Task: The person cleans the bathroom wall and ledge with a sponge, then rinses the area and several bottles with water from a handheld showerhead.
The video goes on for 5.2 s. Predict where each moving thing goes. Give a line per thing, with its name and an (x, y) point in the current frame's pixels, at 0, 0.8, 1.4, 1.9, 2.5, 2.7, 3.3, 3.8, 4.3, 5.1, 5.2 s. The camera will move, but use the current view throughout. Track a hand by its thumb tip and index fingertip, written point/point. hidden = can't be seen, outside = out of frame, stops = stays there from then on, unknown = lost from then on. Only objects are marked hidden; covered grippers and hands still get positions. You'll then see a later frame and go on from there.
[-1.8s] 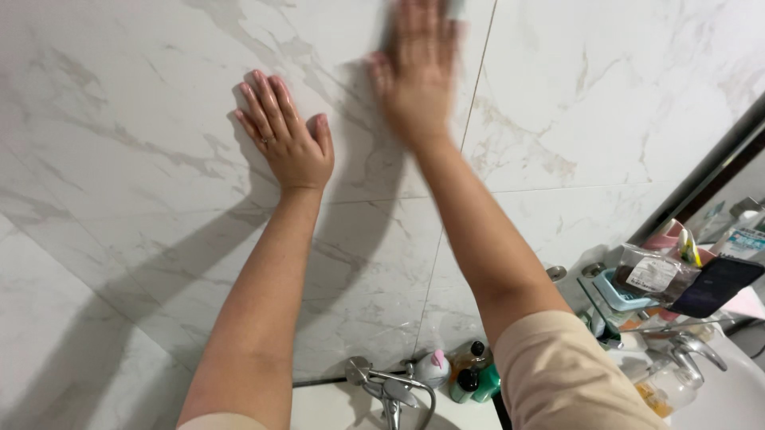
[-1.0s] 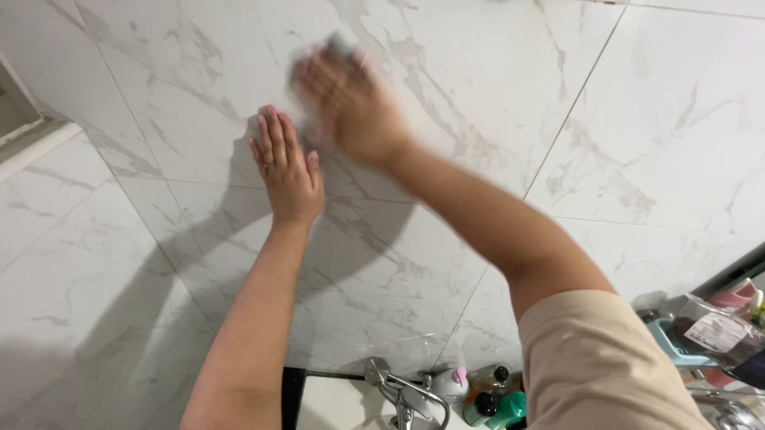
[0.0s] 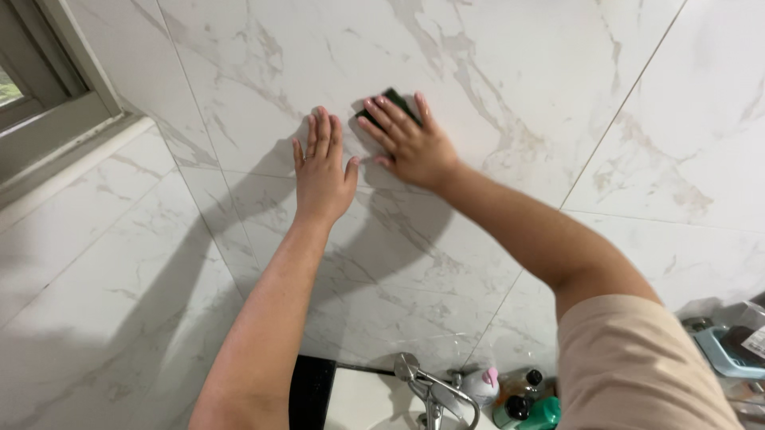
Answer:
dark green scouring sponge: (388, 116) (110, 168) (82, 213) (118, 182) (57, 210) outside outside outside outside outside outside
left hand: (354, 163)/(332, 120) outside outside outside outside outside outside unknown
right hand: (368, 151)/(363, 100) (112, 152)/(99, 128) (30, 246)/(78, 199) (79, 203)/(109, 160) (12, 230)/(62, 190) outside outside outside outside outside outside

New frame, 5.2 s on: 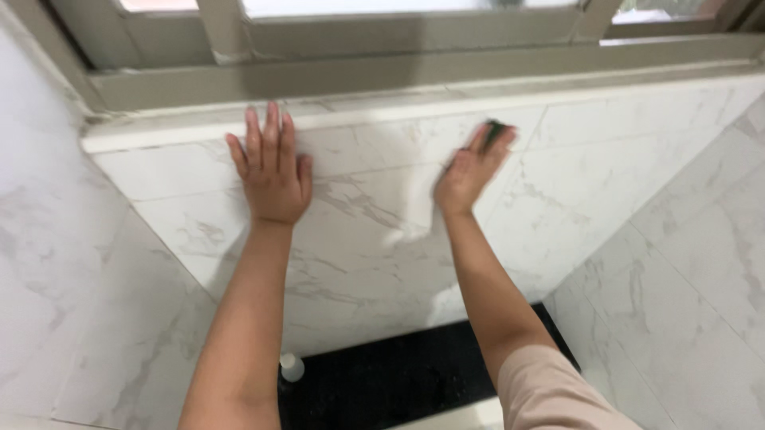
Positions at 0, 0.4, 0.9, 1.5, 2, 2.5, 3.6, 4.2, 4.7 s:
dark green scouring sponge: (488, 143) (251, 184) (179, 207) (338, 223) (419, 221) (502, 195) (623, 153) (545, 175) (540, 171)
left hand: (304, 152)/(282, 115) (233, 196)/(184, 156) (188, 262)/(155, 224) (251, 258)/(224, 227) (410, 183)/(392, 148) (501, 137)/(488, 109) unknown
right hand: (455, 147)/(492, 123) (248, 212)/(232, 182) (171, 221)/(138, 197) (331, 249)/(316, 225) (405, 236)/(410, 209) (481, 211)/(497, 182) (579, 179)/(616, 144) (514, 187)/(549, 165) (499, 179)/(541, 163)

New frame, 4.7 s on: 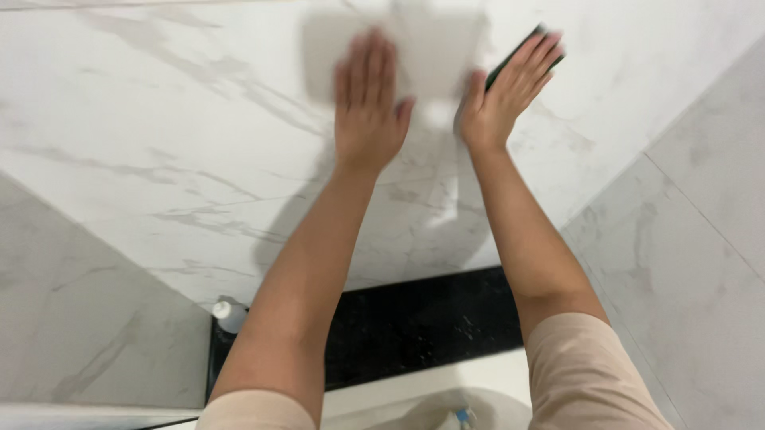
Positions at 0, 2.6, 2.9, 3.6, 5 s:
dark green scouring sponge: (521, 62) hidden hidden (485, 243) (470, 328)
left hand: (406, 97)/(374, 50) (326, 268)/(301, 246) (327, 270)/(299, 246) (303, 278)/(286, 257) (344, 357)/(329, 340)
right hand: (464, 78)/(522, 50) (421, 219)/(424, 205) unknown

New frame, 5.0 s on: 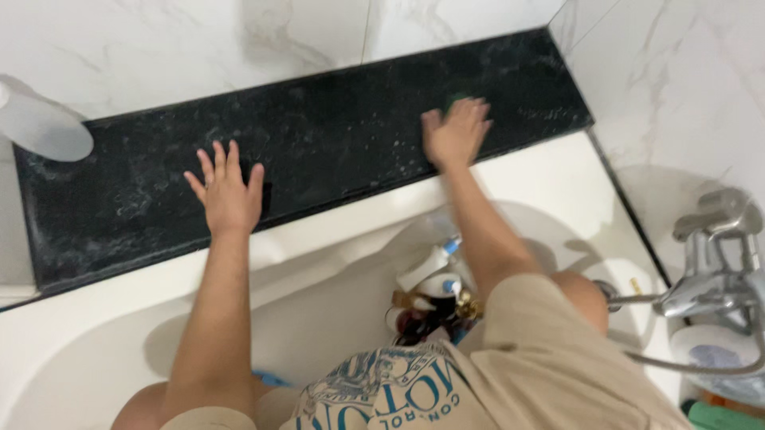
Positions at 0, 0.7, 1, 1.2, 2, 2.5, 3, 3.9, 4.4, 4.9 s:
dark green scouring sponge: (461, 112) (505, 100) (287, 139) (408, 99) (410, 87) (334, 94) (346, 104) (281, 123) (301, 105) (213, 130)
translucent squeeze bottle with white cap: (38, 122) (38, 122) (38, 122) (38, 122) (38, 122) (38, 122) (38, 122) (38, 122) (38, 122) (21, 120)
left hand: (262, 166)/(231, 142) (269, 166)/(243, 150) (265, 166)/(244, 149) (268, 166)/(246, 149) (284, 179)/(272, 163) (274, 182)/(263, 161) (248, 181)/(248, 168) (198, 180)/(198, 171) (157, 176)/(99, 158) (66, 129)/outside
right hand: (425, 115)/(459, 98) (456, 92)/(477, 73) (280, 161)/(277, 128) (379, 118)/(387, 93) (394, 112)/(398, 88) (319, 119)/(324, 91) (346, 90)/(341, 86) (273, 172)/(267, 132) (256, 140)/(268, 103) (190, 163)/(212, 124)

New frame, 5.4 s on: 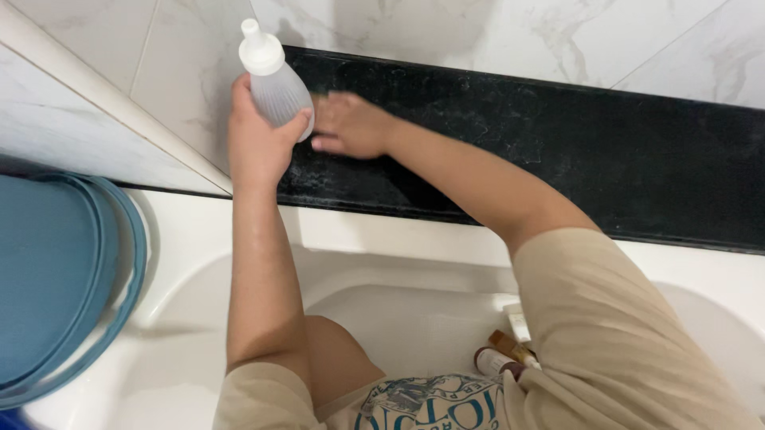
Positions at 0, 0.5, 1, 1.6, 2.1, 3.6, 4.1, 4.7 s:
dark green scouring sponge: (325, 113) (316, 129) (306, 145) (396, 166) (329, 98) (532, 151) (649, 209) (535, 245)
translucent squeeze bottle with white cap: (277, 86) (262, 83) (272, 87) (279, 80) (275, 104) (293, 71) (328, 90) (328, 90)
left hand: (308, 115)/(256, 76) (295, 110)/(236, 67) (299, 111)/(248, 67) (307, 104)/(255, 69) (302, 123)/(255, 87) (324, 103)/(273, 64) (414, 149)/(401, 104) (459, 223)/(472, 183)
right hand: (316, 150)/(300, 122) (280, 178)/(266, 149) (273, 199)/(273, 154) (372, 222)/(387, 166) (330, 121)/(319, 88) (459, 168)/(499, 135) (603, 218)/(636, 196) (511, 269)/(521, 234)

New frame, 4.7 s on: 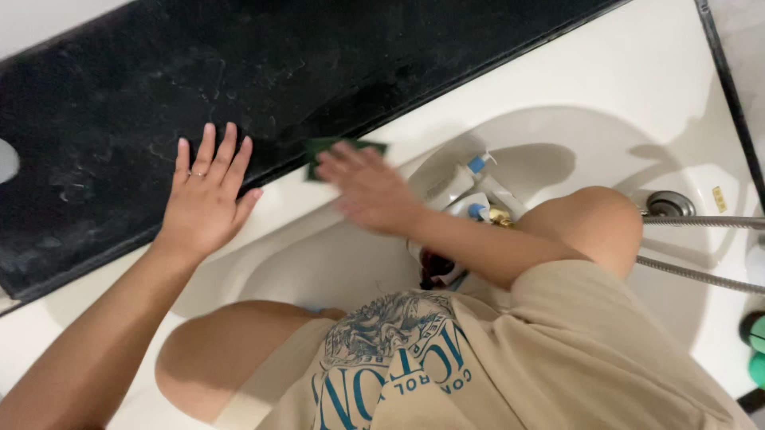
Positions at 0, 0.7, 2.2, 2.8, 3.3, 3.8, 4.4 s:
dark green scouring sponge: (343, 160) (443, 117) (534, 91) (496, 86) (282, 198) (339, 169) (24, 335)
left hand: (255, 187)/(239, 136) (259, 143)/(239, 107) (472, 139)/(415, 103) (451, 138)/(404, 105) (258, 258)/(200, 249) (260, 288)/(214, 259) (96, 368)/(46, 388)
right hand: (334, 198)/(321, 159) (419, 153)/(424, 117) (509, 134)/(544, 86) (452, 115)/(490, 72) (308, 250)/(267, 210) (351, 220)/(317, 186) (63, 384)/(13, 348)

